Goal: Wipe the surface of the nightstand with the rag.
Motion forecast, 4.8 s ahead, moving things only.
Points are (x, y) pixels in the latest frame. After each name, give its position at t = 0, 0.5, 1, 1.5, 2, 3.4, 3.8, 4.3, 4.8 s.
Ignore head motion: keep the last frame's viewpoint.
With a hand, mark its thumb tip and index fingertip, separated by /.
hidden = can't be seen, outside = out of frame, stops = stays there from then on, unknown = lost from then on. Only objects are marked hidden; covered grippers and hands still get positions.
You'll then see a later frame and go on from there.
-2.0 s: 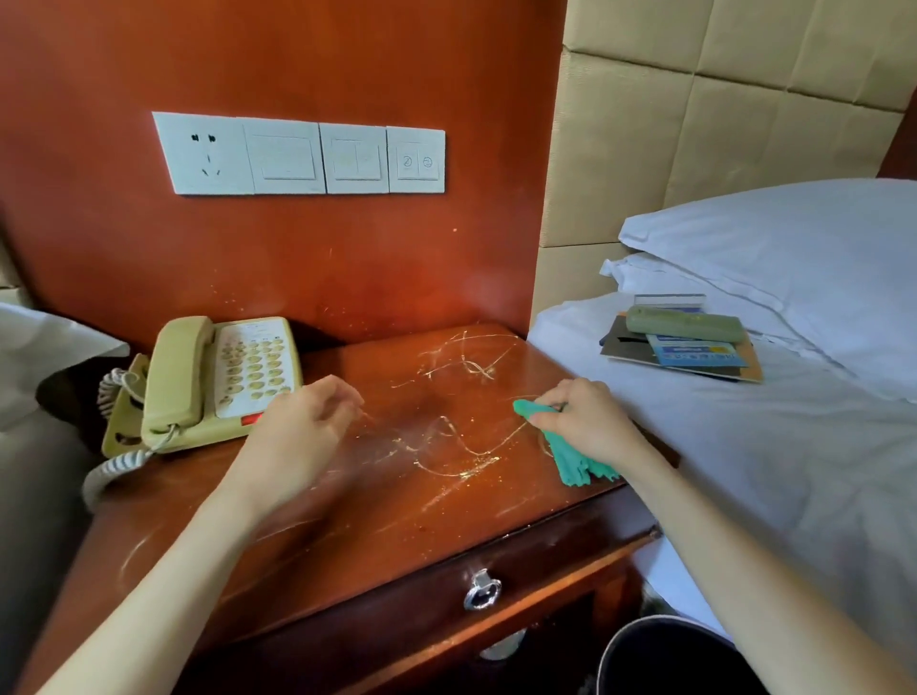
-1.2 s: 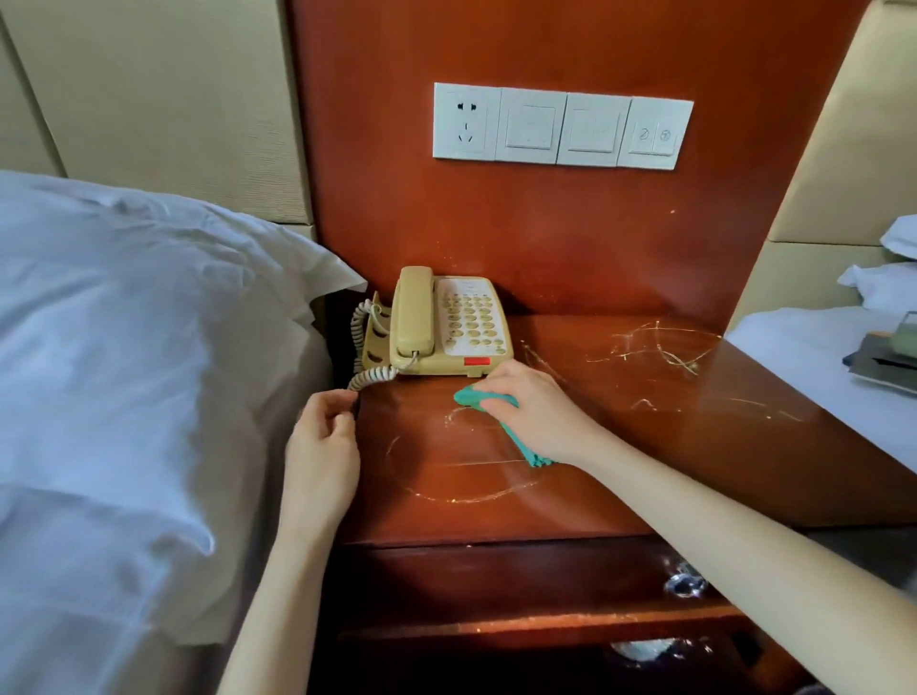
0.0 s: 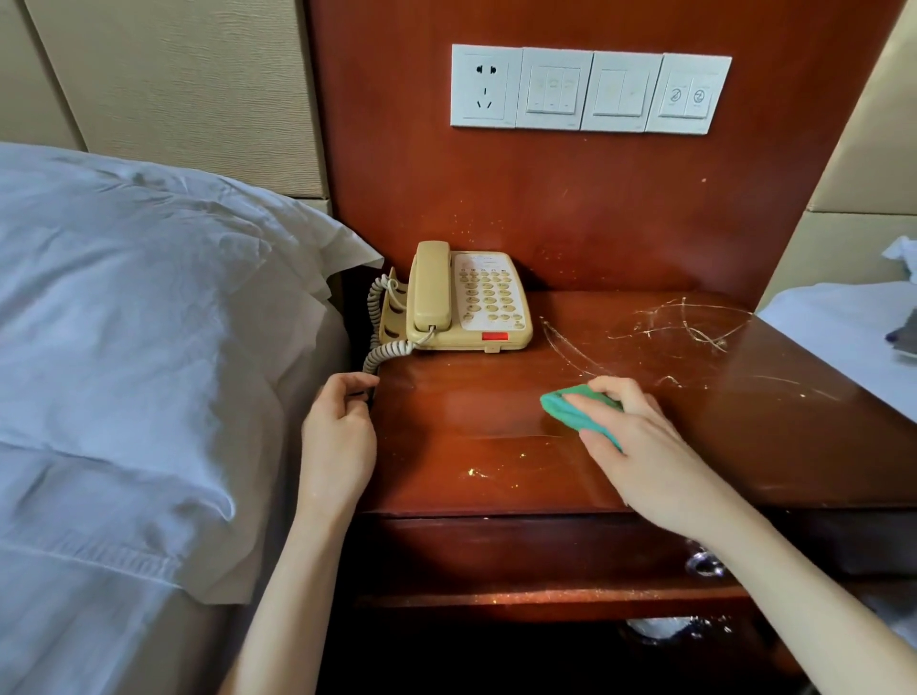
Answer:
green cleaning rag: (576, 410) (428, 385) (408, 461) (546, 457) (605, 418) (812, 434) (663, 445) (756, 438) (498, 438)
left hand: (344, 400)/(374, 381) (339, 404)/(367, 382) (328, 397)/(353, 375) (350, 398)/(376, 386) (354, 397)/(379, 389) (601, 419)/(603, 412) (561, 400)/(557, 390) (550, 403)/(551, 396) (411, 386)/(426, 380)
right hand: (582, 428)/(560, 382) (445, 394)/(420, 363) (420, 474)/(389, 449) (578, 485)/(531, 438) (612, 427)/(601, 390) (816, 448)/(805, 424) (694, 463)/(676, 442) (809, 438)/(775, 438) (494, 446)/(502, 450)

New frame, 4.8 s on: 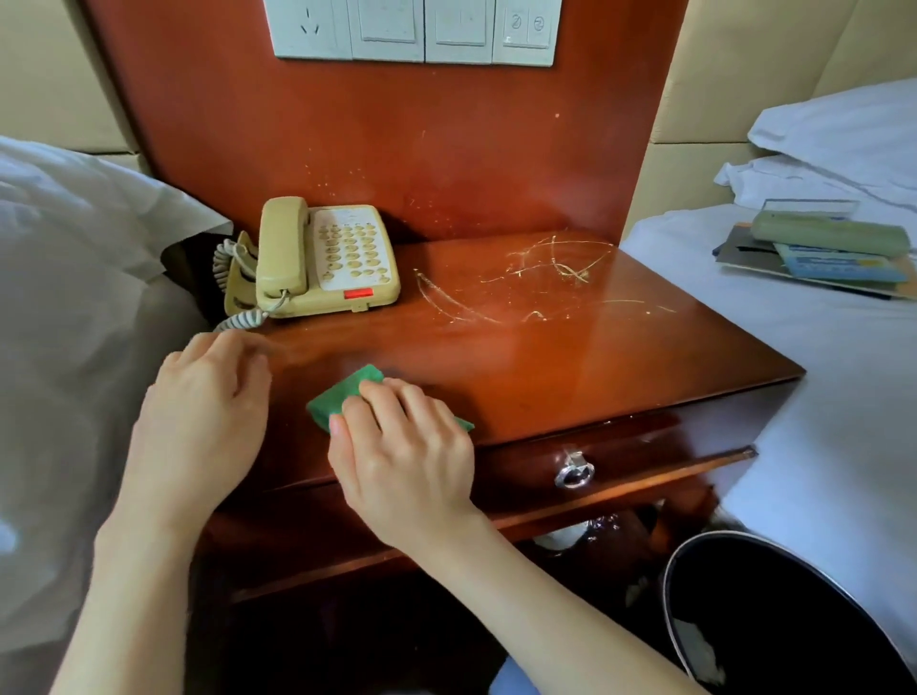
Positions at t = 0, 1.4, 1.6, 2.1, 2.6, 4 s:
green cleaning rag: (351, 398) (605, 359) (542, 356) (686, 328) (535, 277) (544, 231)
left hand: (248, 358)/(271, 350) (452, 351)/(454, 345) (435, 350)/(433, 346) (447, 361)/(440, 345) (438, 357)/(427, 343) (434, 371)/(420, 362)
right hand: (344, 406)/(361, 409) (601, 369)/(575, 326) (552, 361)/(519, 330) (699, 337)/(696, 310) (553, 284)/(546, 264) (557, 227)/(555, 222)

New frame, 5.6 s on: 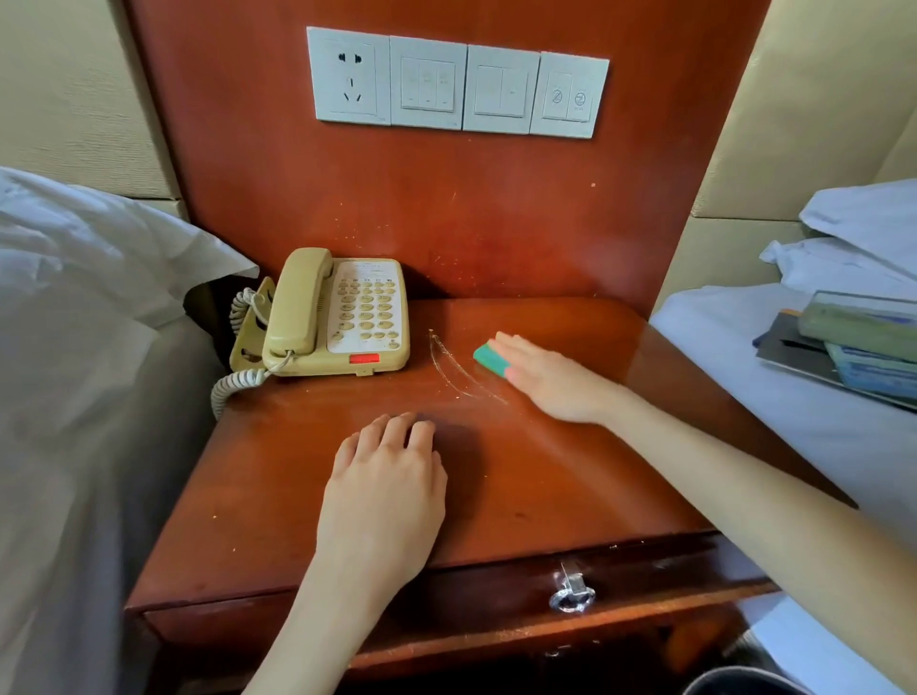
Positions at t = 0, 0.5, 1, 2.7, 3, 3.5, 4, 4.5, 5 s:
green cleaning rag: hidden (586, 354) (452, 307) (437, 347) (424, 395) (298, 394) (222, 521) (487, 489) (735, 537)
left hand: (433, 446)/(430, 417) (434, 449)/(430, 420) (436, 444)/(430, 414) (195, 440)/(222, 427) (176, 432)/(224, 422) (123, 441)/(173, 428) (76, 443)/(135, 422) (215, 426)/(240, 407) (469, 450)/(476, 427)

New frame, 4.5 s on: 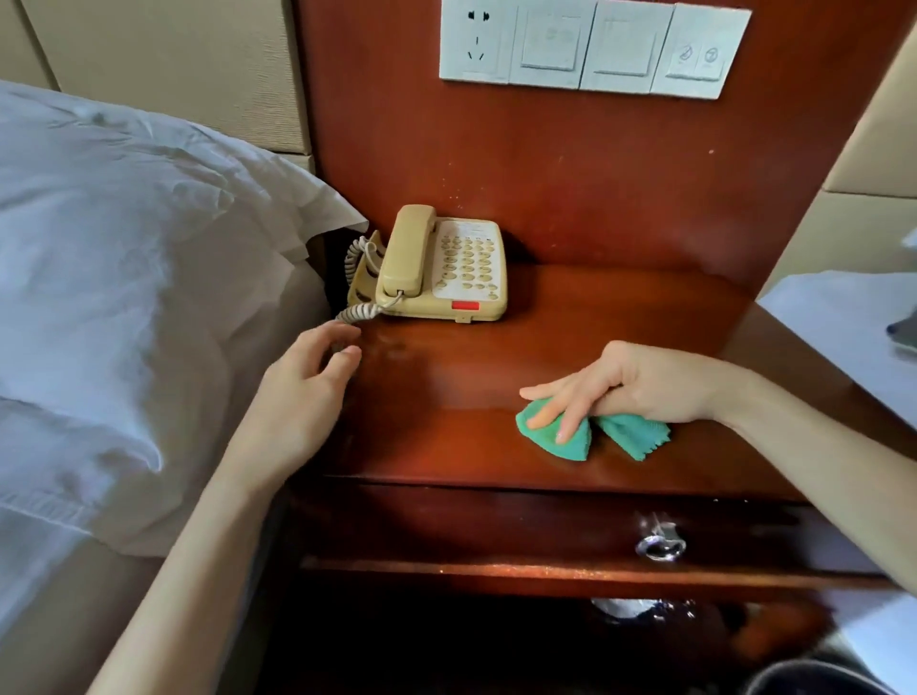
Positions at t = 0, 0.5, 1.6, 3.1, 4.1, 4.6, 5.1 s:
green cleaning rag: (587, 430) (855, 512) (824, 377) (747, 333) (724, 369) (751, 248) (701, 378)
left hand: (351, 342)/(370, 329) (573, 392)/(578, 374) (543, 379)/(565, 354) (634, 289)/(633, 298) (641, 370)/(623, 352) (669, 238)/(677, 234) (592, 392)/(611, 381)
right hand: (581, 418)/(550, 443) (839, 489)/(827, 521) (848, 391)/(827, 360) (776, 324)/(767, 316) (736, 328)/(743, 349) (821, 253)/(813, 249) (789, 405)/(761, 377)

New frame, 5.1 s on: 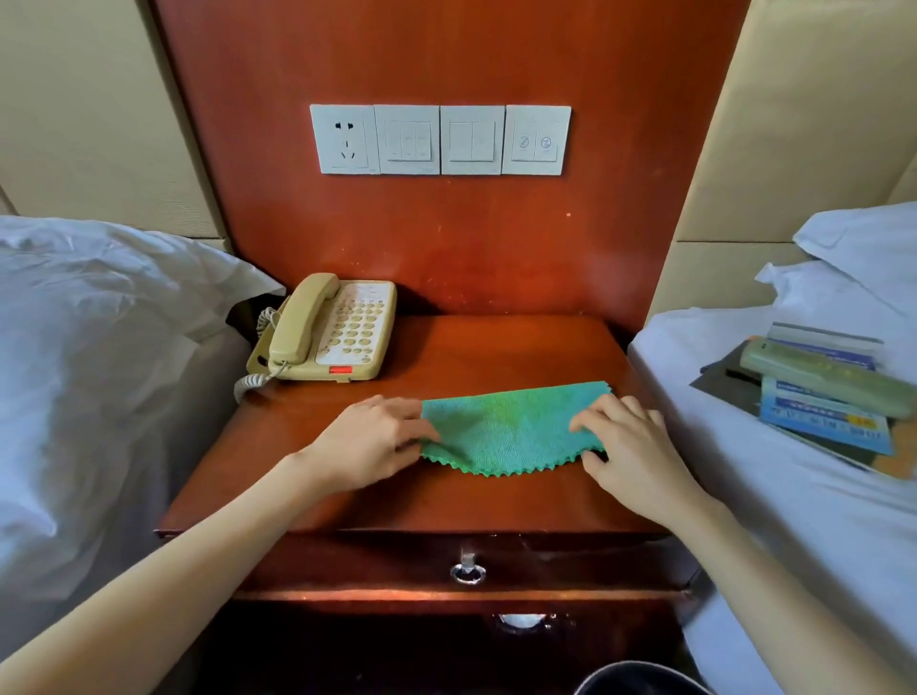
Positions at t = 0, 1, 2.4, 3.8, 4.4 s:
green cleaning rag: (513, 428) (564, 395) (438, 343) (314, 405) (575, 487)
left hand: (419, 446)/(440, 435) (392, 389)/(403, 388) (207, 414)/(221, 401) (141, 444)/(165, 427) (200, 424)/(228, 410)
right hand: (584, 448)/(568, 424) (525, 408)/(521, 373) (399, 355)/(394, 332) (242, 420)/(256, 385) (507, 498)/(517, 454)

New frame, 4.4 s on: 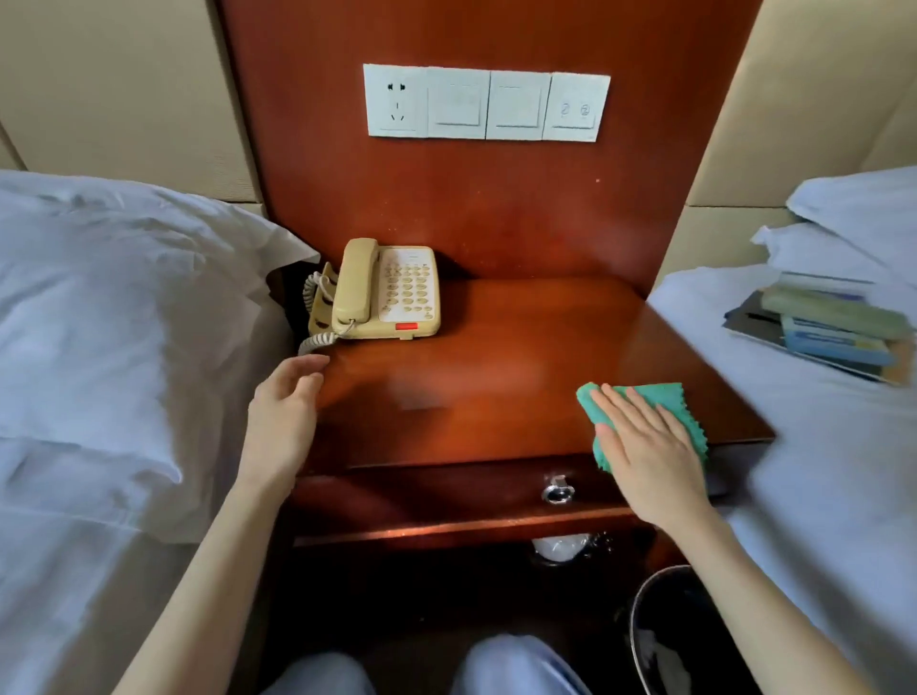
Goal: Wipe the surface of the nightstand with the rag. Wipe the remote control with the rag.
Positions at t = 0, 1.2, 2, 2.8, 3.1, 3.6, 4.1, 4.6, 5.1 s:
green cleaning rag: (645, 416) (661, 429) (620, 395) (698, 409) (698, 409) (698, 409) (698, 409) (698, 409) (662, 355)
pale green remote control: (835, 312) (835, 312) (835, 312) (835, 312) (836, 310) (796, 290) (593, 359) (546, 349) (549, 355)
left hand: (312, 372)/(333, 358) (449, 383)/(462, 378) (445, 382)/(460, 379) (456, 386)/(463, 379) (453, 387)/(459, 382) (459, 387)/(462, 380) (543, 323)/(582, 354) (538, 354)/(563, 337) (535, 343)/(563, 350)
right hand: (603, 422)/(596, 389) (589, 464)/(604, 415) (562, 401)/(548, 372) (798, 323)/(786, 307) (828, 339)/(865, 305) (828, 320)/(834, 290) (644, 368)/(616, 321) (639, 379)/(665, 325) (667, 342)/(659, 320)

